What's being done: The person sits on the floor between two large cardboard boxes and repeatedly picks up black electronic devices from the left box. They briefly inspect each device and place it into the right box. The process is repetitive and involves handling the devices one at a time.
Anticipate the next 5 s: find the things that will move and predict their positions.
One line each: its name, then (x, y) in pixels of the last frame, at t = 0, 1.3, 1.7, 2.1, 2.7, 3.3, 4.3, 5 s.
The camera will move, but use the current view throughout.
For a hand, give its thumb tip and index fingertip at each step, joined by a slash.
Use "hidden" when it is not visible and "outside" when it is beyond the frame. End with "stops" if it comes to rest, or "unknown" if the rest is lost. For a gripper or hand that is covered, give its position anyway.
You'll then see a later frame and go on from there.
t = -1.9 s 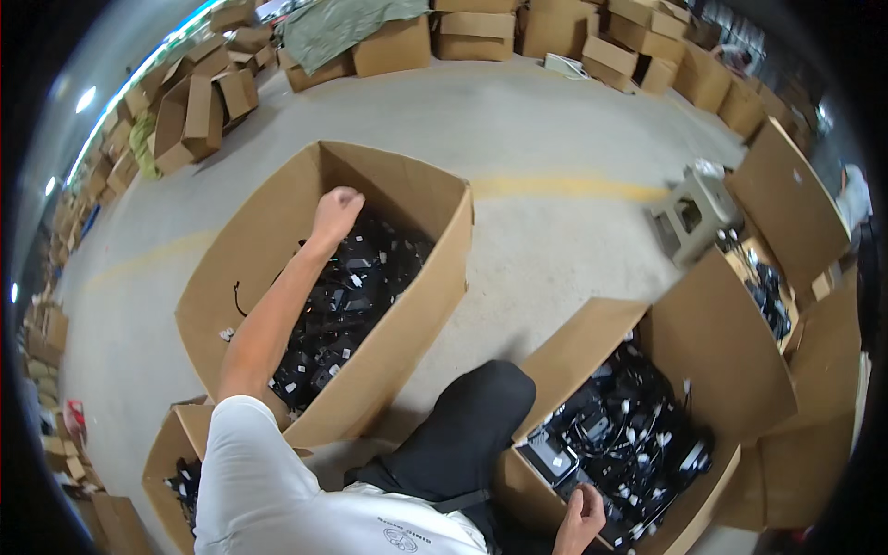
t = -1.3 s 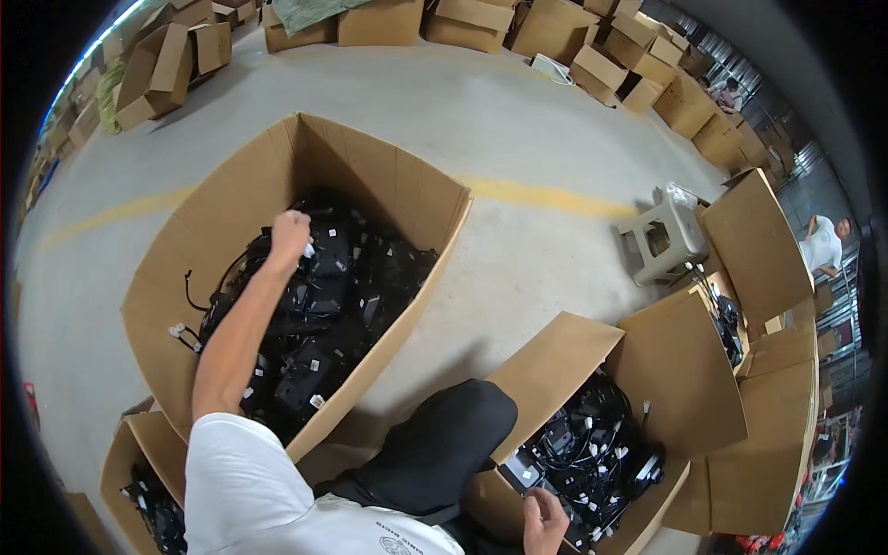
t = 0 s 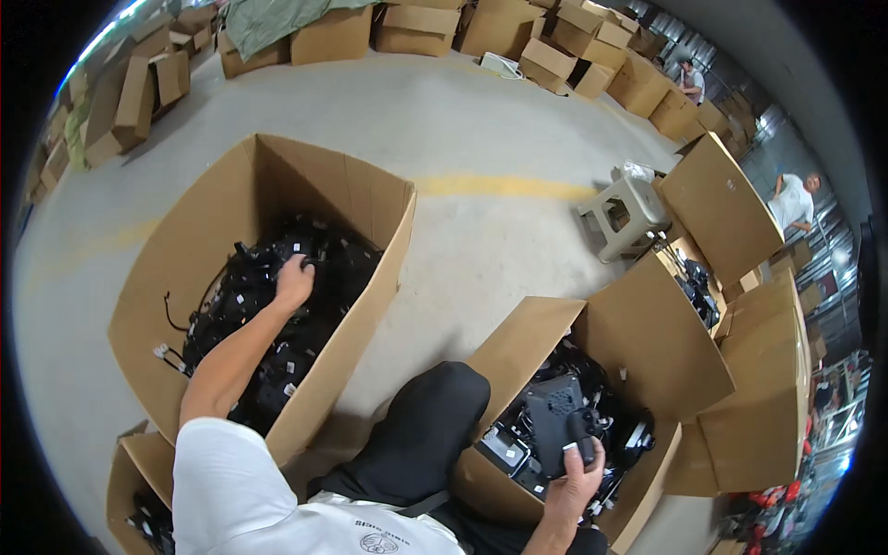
black display unit with cables: (558, 420) (543, 447) (580, 460) (611, 399) (638, 422) (629, 422) stops
black display unit with cables: hidden hidden hidden hidden hidden hidden (354, 270) (429, 320)
left hand: (311, 265)/(303, 254) (578, 459)/(566, 411) (587, 494)/(582, 463) (620, 415)/(613, 411) (636, 432)/(621, 415) (329, 252)/(327, 261) (362, 272)/(342, 272) (372, 355)/(367, 311)
right hand: (572, 448)/(590, 434) (582, 473)/(570, 454) (631, 529)/(627, 489) (593, 500)/(593, 489) (570, 487)/(568, 483) (550, 470)/(548, 468) (522, 471)/(526, 465) (460, 349)/(470, 308)

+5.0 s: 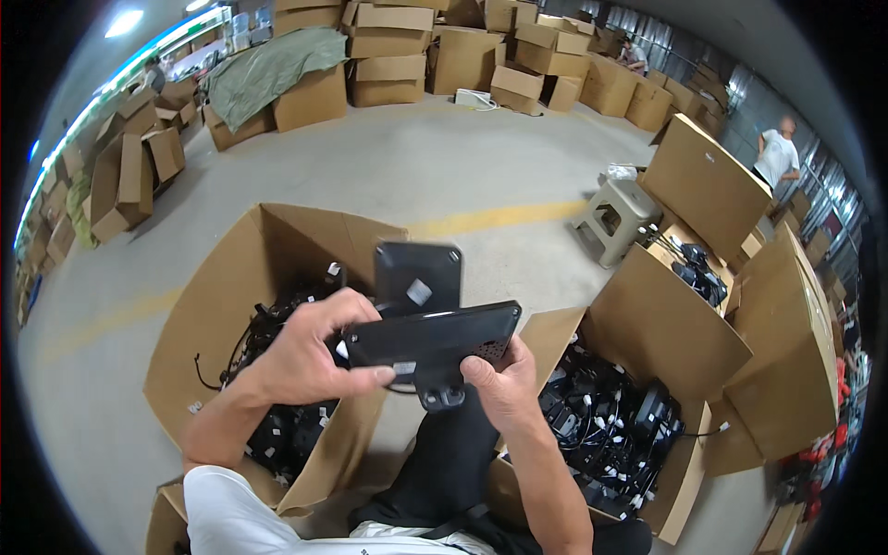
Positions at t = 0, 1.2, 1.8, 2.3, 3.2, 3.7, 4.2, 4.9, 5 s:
black display unit with cables: (430, 340) (564, 426) (609, 462) (605, 443) (595, 471) (632, 378) (617, 387) (626, 393) (626, 393)
left hand: (385, 374)/(376, 338) (554, 422)/(531, 386) (553, 479)/(565, 435) (553, 436)/(597, 420) (540, 491)/(559, 450) (625, 382)/(614, 376) (614, 390)/(602, 395) (291, 295)/(284, 289) (297, 337)/(289, 318)
right hand: (462, 361)/(468, 327) (583, 433)/(597, 408) (618, 472)/(653, 437) (593, 470)/(630, 447) (612, 478)/(634, 444) (599, 450)/(603, 438) (602, 458)/(612, 449) (555, 457)/(558, 449) (559, 461)/(561, 455)

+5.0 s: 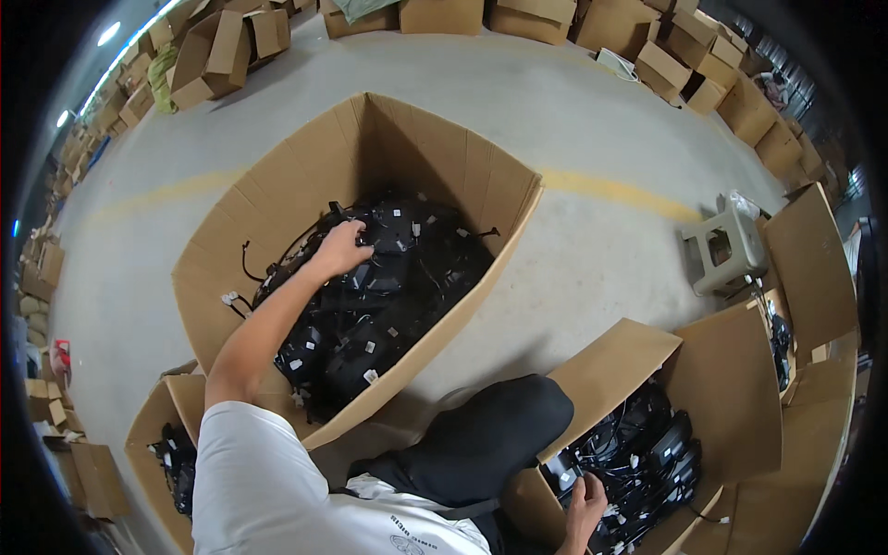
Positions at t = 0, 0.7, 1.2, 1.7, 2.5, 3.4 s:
black display unit with cables: hidden (402, 229) (385, 214) (394, 244) (566, 280) (627, 490)
left hand: (365, 250)/(363, 227) (404, 239)/(410, 222) (364, 215)/(361, 196) (345, 244)/(358, 215) (456, 320)/(495, 247) (630, 503)/(637, 441)
right hand: (580, 482)/(585, 475) (576, 483)/(583, 478) (572, 478)/(578, 472) (476, 322)/(504, 286) (494, 382)/(587, 352) (657, 526)/(659, 497)

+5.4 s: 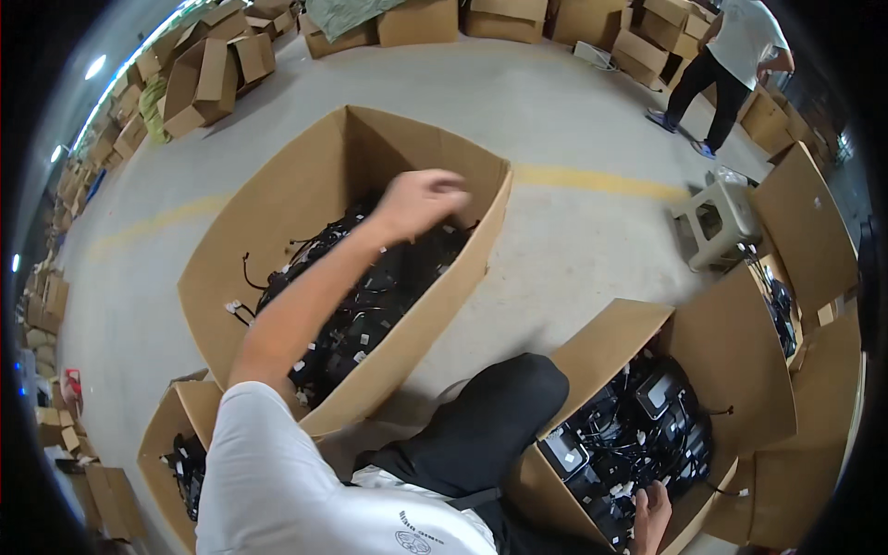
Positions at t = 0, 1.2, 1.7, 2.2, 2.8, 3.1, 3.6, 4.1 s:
black display unit with cables: hidden (443, 363) (596, 386) (618, 442) (588, 422) (567, 470) (557, 475) (612, 490)
left hand: (477, 218)/(470, 202) (432, 293)/(455, 287) (321, 320)/(329, 322) (343, 316)/(338, 314) (564, 421)/(557, 396) (591, 474)/(615, 411) (570, 474)/(578, 428) (586, 498)/(592, 459)
right hand: (639, 492)/(650, 482) (512, 365)/(517, 319) (587, 409)/(590, 392) (606, 458)/(611, 438) (553, 468)/(588, 426) (564, 495)/(584, 448) (597, 492)/(591, 469) (644, 500)/(662, 467)

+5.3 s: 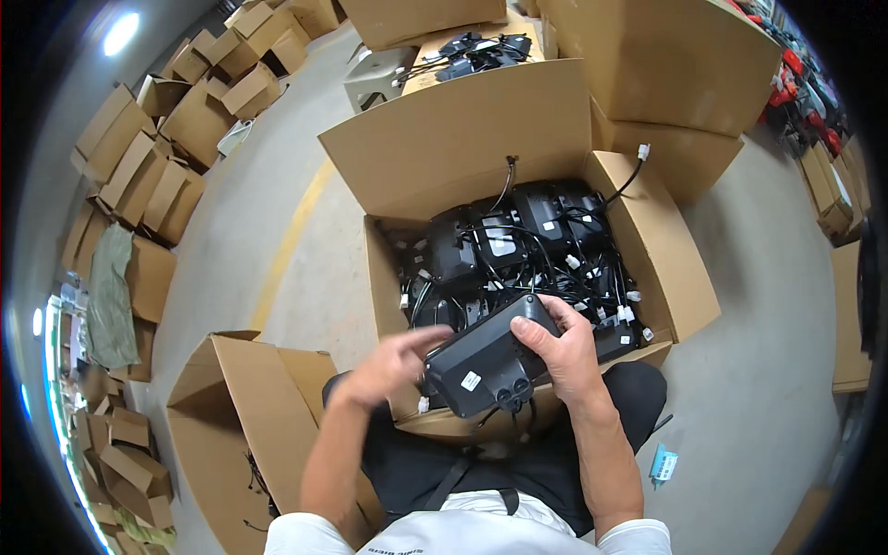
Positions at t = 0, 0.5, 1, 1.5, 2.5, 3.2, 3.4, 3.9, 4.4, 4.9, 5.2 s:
black display unit with cables: (490, 357) (405, 295) (410, 264) (412, 256) (416, 251) (405, 267) stops
black display unit with cables: hidden hidden hidden hidden hidden (284, 463) (292, 468) (230, 463) (207, 432) (248, 418) (261, 412)
left hand: (437, 353)/(452, 334) (403, 320)/(415, 307) (406, 265)/(417, 271) (413, 269)/(419, 270) (423, 266)/(436, 278) (295, 471)/(276, 450) (309, 481)/(282, 453) (238, 473)/(236, 466) (207, 444)/(214, 421) (231, 426)/(241, 413) (245, 429)/(253, 411)
right hand: (519, 323)/(522, 307) (456, 375)/(458, 347) (501, 276)/(502, 262) (478, 308)/(481, 285) (477, 316)/(478, 295) (524, 327)/(529, 311) (507, 334)/(512, 320) (493, 373)/(497, 357) (255, 467)/(249, 435) (300, 419)/(303, 380) (292, 443)/(297, 391)

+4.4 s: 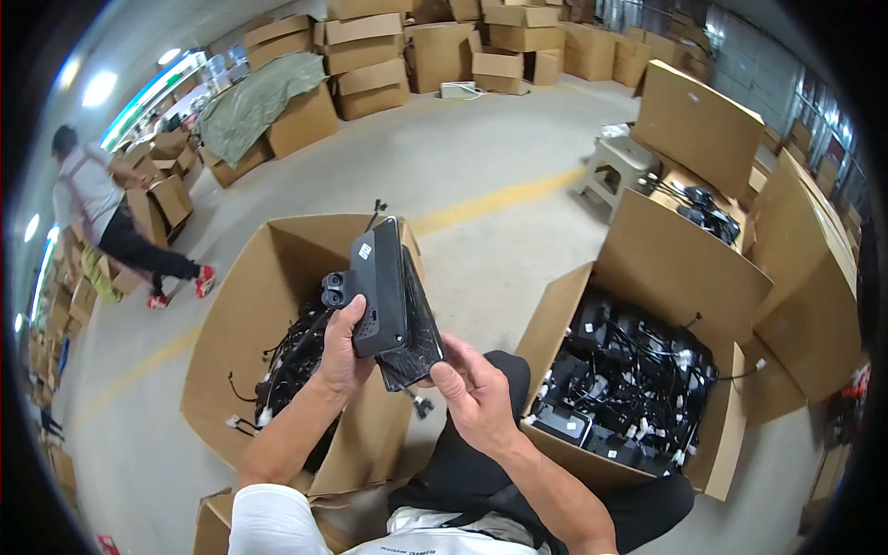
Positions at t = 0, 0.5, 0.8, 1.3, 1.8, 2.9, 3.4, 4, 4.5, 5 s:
black display unit with cables: (384, 294) (468, 325) (485, 330) (499, 385) (549, 381) (577, 367) (595, 372) (586, 375) (574, 372) (575, 373)
left hand: (361, 302)/(382, 289) (430, 314)/(439, 311) (448, 329)/(452, 320) (464, 333)/(461, 319) (532, 388)/(504, 342) (378, 286)/(376, 254) (353, 405)/(342, 412) (367, 401)/(362, 398) (357, 407)/(364, 403) (369, 397)/(358, 394)
right hand: (437, 370)/(434, 335) (542, 366)/(552, 339) (512, 378)/(531, 342) (506, 423)/(552, 355) (571, 402)/(591, 360) (575, 377)/(573, 382) (595, 377)/(599, 387) (590, 387)/(591, 394) (581, 395)/(586, 405) (581, 402)/(588, 409)

